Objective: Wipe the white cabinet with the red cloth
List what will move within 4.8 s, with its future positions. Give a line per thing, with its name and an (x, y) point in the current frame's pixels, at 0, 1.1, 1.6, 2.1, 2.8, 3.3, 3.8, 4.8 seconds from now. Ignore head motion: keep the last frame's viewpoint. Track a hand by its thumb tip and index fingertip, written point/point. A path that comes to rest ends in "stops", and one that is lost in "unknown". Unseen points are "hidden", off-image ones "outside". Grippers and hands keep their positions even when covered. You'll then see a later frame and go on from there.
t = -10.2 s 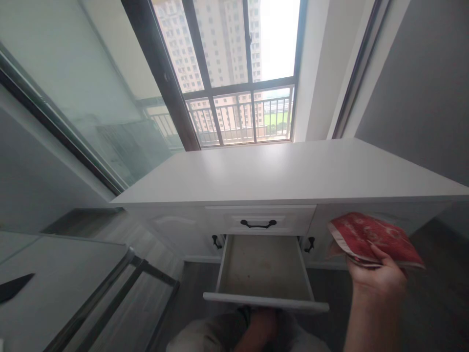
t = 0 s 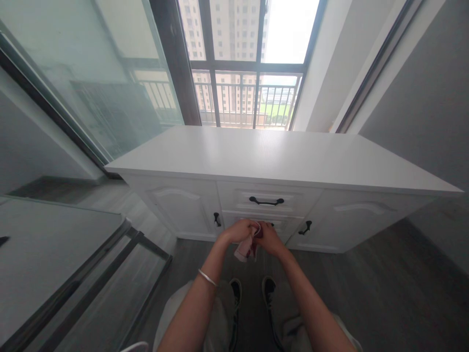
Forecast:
red cloth: (248, 244) (262, 241) (269, 247) (264, 241) (275, 236) (281, 232) (280, 232) (273, 225)
left hand: (248, 234)/(260, 234) (254, 236)/(261, 229) (263, 253)/(262, 245) (255, 235)/(257, 233) (263, 233)/(265, 229) (277, 239)/(276, 238) (268, 224)/(268, 220) (263, 207)/(259, 212)
right hand: (255, 240)/(252, 227) (272, 219)/(271, 217) (273, 220)/(271, 222) (279, 222)/(280, 218) (289, 217)/(286, 219) (287, 221)/(282, 218) (297, 217)/(290, 216) (289, 218)/(287, 221)

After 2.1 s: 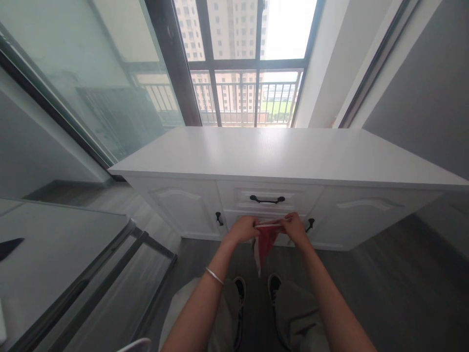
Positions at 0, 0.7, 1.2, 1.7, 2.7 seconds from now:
red cloth: (265, 240) (277, 234) (283, 230) (281, 230) (274, 223)
left hand: (257, 233)/(258, 231) (264, 231)/(267, 227) (279, 237)/(277, 236) (270, 222)/(270, 218) (264, 206)/(260, 210)
right hand: (280, 220)/(282, 216) (291, 215)/(288, 216) (289, 219)/(284, 216) (299, 215)/(292, 214) (290, 216)/(288, 219)

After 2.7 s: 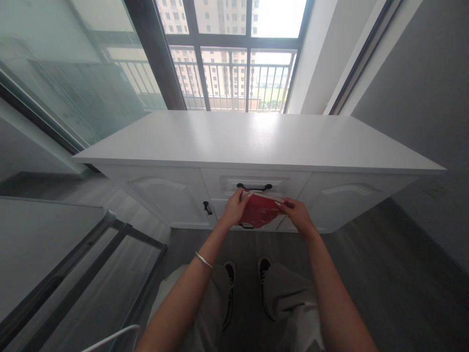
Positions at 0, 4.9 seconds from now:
red cloth: (260, 210) (265, 224)
right hand: (276, 203)/(275, 206) (266, 208)/(275, 205)

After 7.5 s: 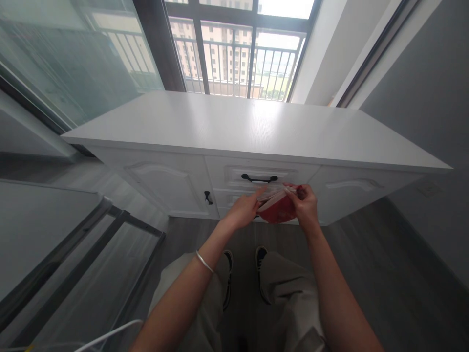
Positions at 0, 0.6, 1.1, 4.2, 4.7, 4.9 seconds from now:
red cloth: (278, 205) (284, 214) (276, 211) (247, 208) (261, 198) (385, 129)
left hand: (259, 203)/(266, 192) (278, 211)/(275, 202) (269, 189)/(264, 187) (244, 179)/(235, 192) (234, 184)/(237, 196) (240, 188)/(243, 198)
right hand: (285, 189)/(294, 190) (288, 187)/(297, 189) (291, 186)/(296, 181) unknown

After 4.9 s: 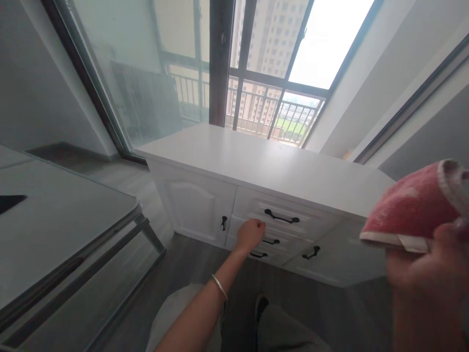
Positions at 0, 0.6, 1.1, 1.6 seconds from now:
red cloth: (416, 207) (311, 182) stops
left hand: (262, 224)/(263, 235) (311, 263)/(306, 269) (306, 280)/(297, 278) (301, 287)/(293, 283)
right hand: (398, 225)/(368, 219) (297, 197)/(297, 179) (286, 176)/(286, 168) (289, 175)/(290, 169)

